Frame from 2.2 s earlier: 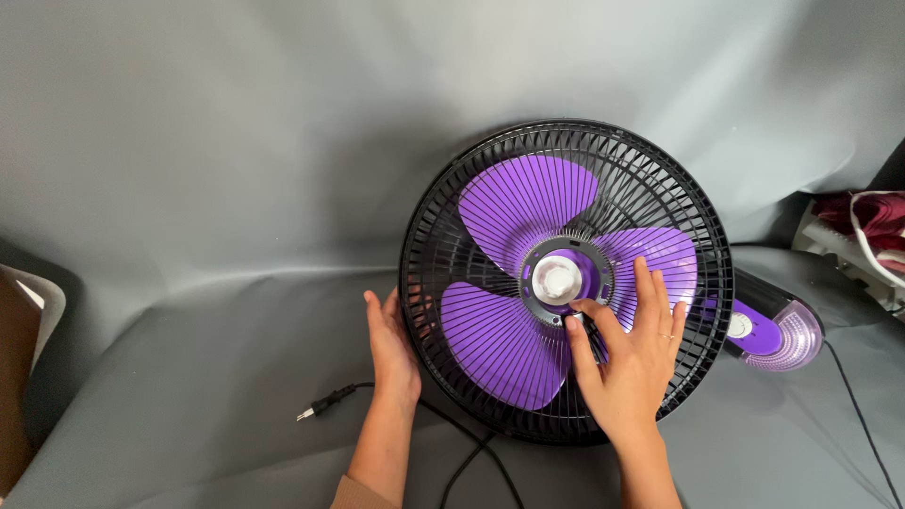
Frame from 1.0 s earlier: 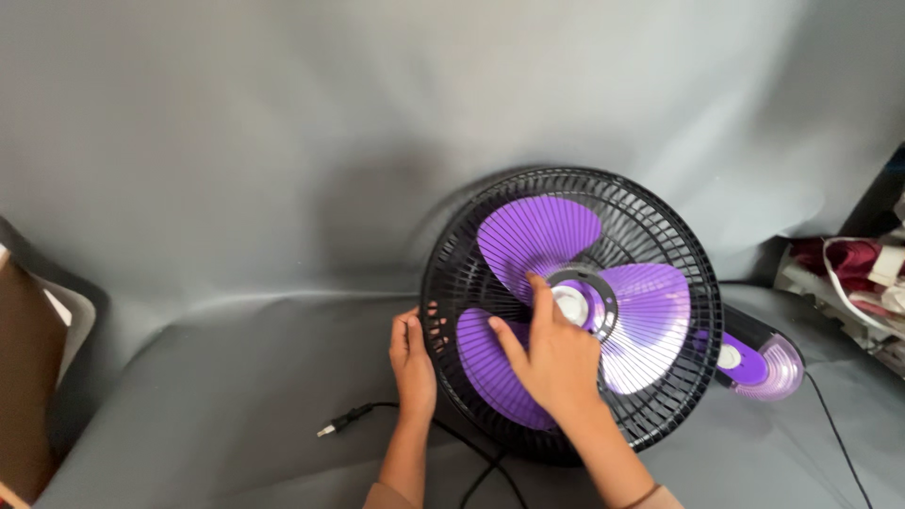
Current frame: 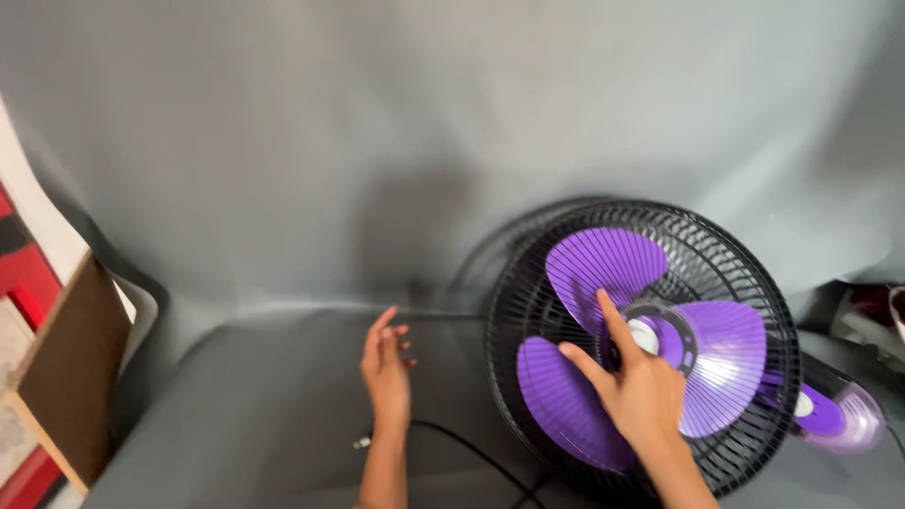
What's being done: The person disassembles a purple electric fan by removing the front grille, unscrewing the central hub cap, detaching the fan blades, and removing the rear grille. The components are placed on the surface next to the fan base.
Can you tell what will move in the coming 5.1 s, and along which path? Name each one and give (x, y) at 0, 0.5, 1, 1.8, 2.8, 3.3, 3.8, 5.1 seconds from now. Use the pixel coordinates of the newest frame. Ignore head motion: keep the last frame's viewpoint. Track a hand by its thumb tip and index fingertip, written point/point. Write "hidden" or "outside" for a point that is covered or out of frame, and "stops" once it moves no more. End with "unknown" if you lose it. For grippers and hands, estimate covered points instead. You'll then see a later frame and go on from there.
black wire front grille: (655, 339) (646, 342) (659, 359) (659, 354) (652, 354) (648, 359) (647, 354) (655, 347)
left hand: (384, 322)/(391, 305) (474, 334)/(485, 308) (484, 321)/(485, 296) (528, 226)/(537, 224) (571, 206)/(572, 204) (649, 203)/(644, 203) (652, 199)/(637, 201) (738, 393)/(687, 356)
right hand: (565, 347)/(604, 286) (556, 355)/(600, 291) (569, 338)/(607, 279) (572, 332)/(620, 280) (660, 333)/(677, 285) (680, 314)/(678, 253) (682, 315)/(677, 250) (815, 347)/(783, 339)

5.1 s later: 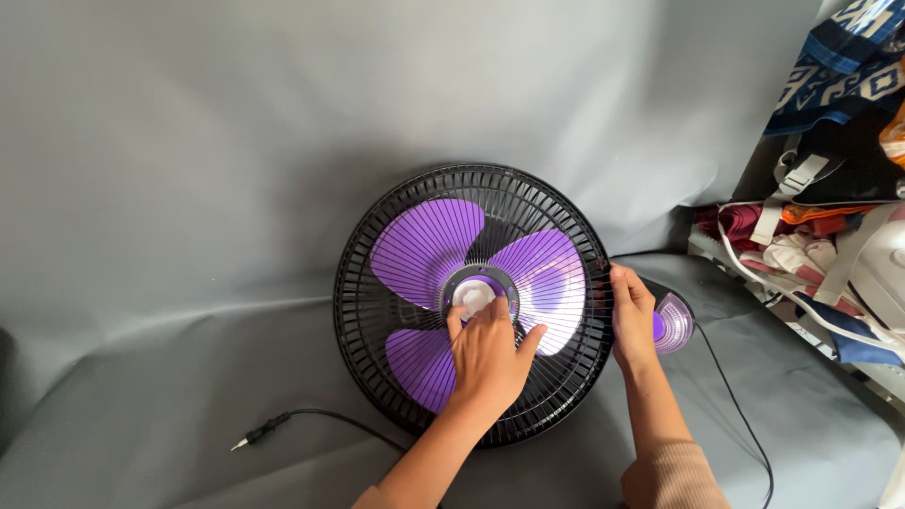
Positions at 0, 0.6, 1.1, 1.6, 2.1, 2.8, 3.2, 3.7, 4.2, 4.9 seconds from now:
black wire front grille: (478, 300) (458, 296) (315, 297) (152, 397) (179, 417) (174, 424) stops
white hub cap: (474, 297) (474, 297) (474, 297) (474, 297) (474, 297) (474, 297) (455, 306) stops
left hand: (542, 326)/(504, 303) (528, 319)/(491, 305) (388, 303)/(357, 293) (204, 341)/(177, 364) (249, 372)/(223, 402) (368, 319)/(327, 291) (347, 327)/(336, 295) (381, 326)/(353, 320) stops
right hand: (619, 272)/(598, 270) (623, 275)/(606, 272) (618, 281)/(606, 275) (613, 281)/(599, 276) (612, 284)/(599, 278) (486, 319)/(495, 294) (453, 329)/(452, 294) (436, 315)/(464, 299) stops

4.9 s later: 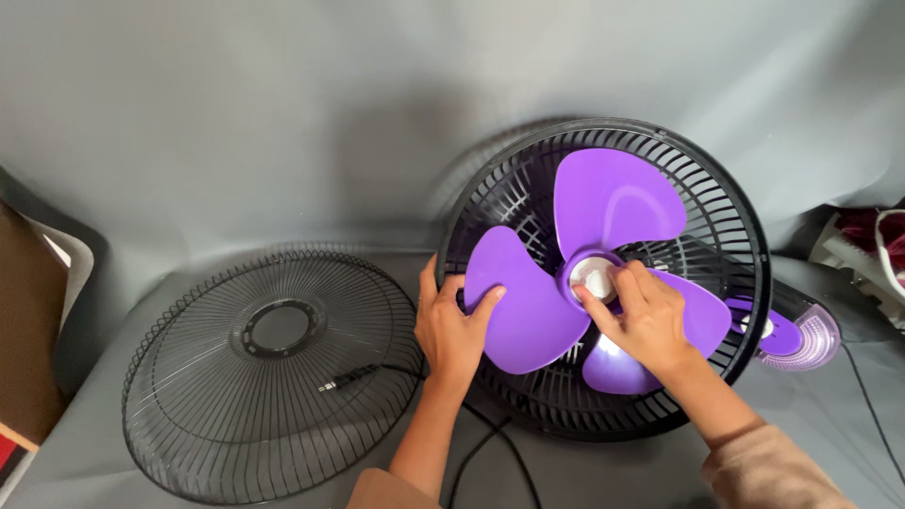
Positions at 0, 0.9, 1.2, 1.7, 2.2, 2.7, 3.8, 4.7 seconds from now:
right hand: (579, 286)/(610, 280) (583, 293)/(595, 268) (595, 309)/(585, 271) (573, 294)/(601, 265) (582, 300)/(612, 269) (591, 295)/(639, 301) (608, 312)/(617, 278) (614, 308)/(609, 275)

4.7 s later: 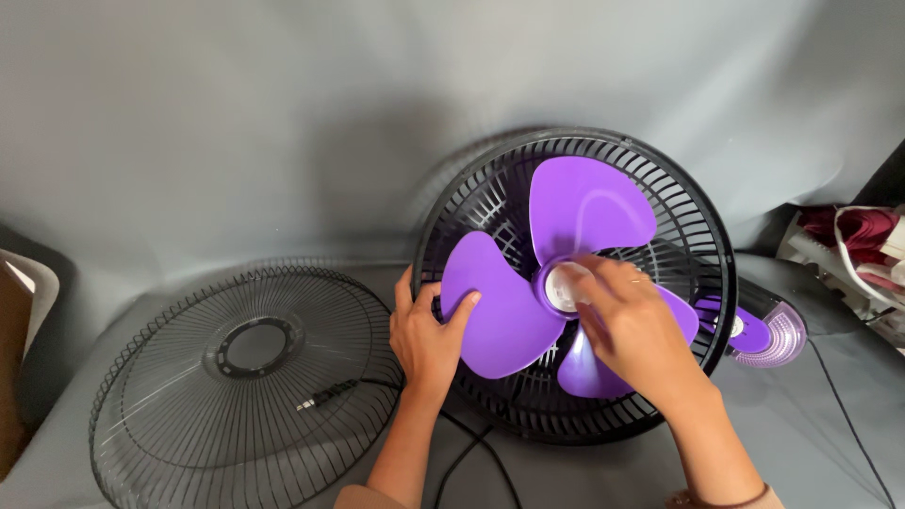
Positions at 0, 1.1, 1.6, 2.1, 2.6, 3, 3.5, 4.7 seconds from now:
white hub cap: (568, 287) (568, 288) (570, 290) (570, 291) (565, 296) (543, 294) (294, 344) (297, 360)
right hand: (580, 312)/(573, 281) (567, 303)/(582, 281) (579, 297)/(600, 307) (586, 313)/(607, 314) (564, 316)/(576, 282) (544, 315)/(558, 276) (298, 355)/(281, 327) (537, 315)/(538, 275)

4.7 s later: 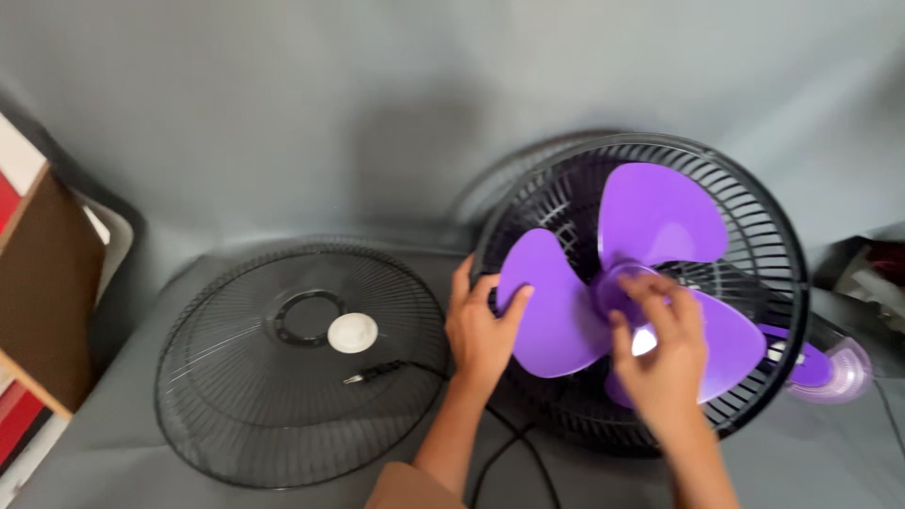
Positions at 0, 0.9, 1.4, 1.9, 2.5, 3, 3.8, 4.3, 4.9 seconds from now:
purple three-blade propeller: (629, 296) (639, 293) stops
left hand: (527, 291)/(504, 281) (522, 284)/(500, 252) (505, 283)/(497, 251) (510, 282)/(490, 249) stops
right hand: (609, 317)/(617, 277) (689, 300)/(725, 260) (649, 372)/(642, 419) (646, 310)/(677, 261) (650, 297)/(651, 257) (620, 326)/(651, 307) (638, 327)/(652, 324) (673, 291)/(682, 251) (737, 314)/(711, 324)

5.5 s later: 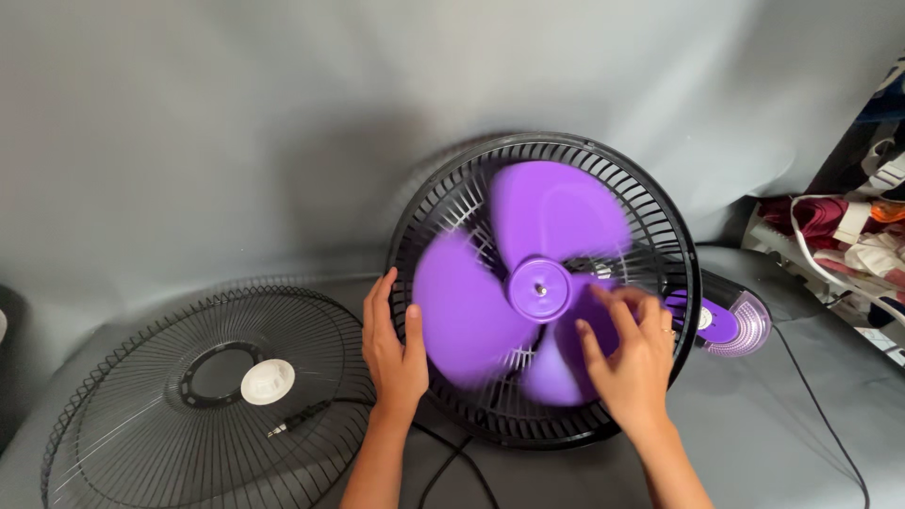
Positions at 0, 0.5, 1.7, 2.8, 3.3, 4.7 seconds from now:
left hand: (415, 302)/(392, 271) (415, 303)/(392, 271) (413, 301)/(390, 270) (419, 303)/(389, 271) (478, 332)/(437, 287) (524, 361)/(510, 320)
right hand: (580, 326)/(596, 287) (551, 326)/(526, 255) (548, 326)/(560, 280) (527, 331)/(528, 254) (512, 315)/(566, 273) (580, 291)/(589, 283)

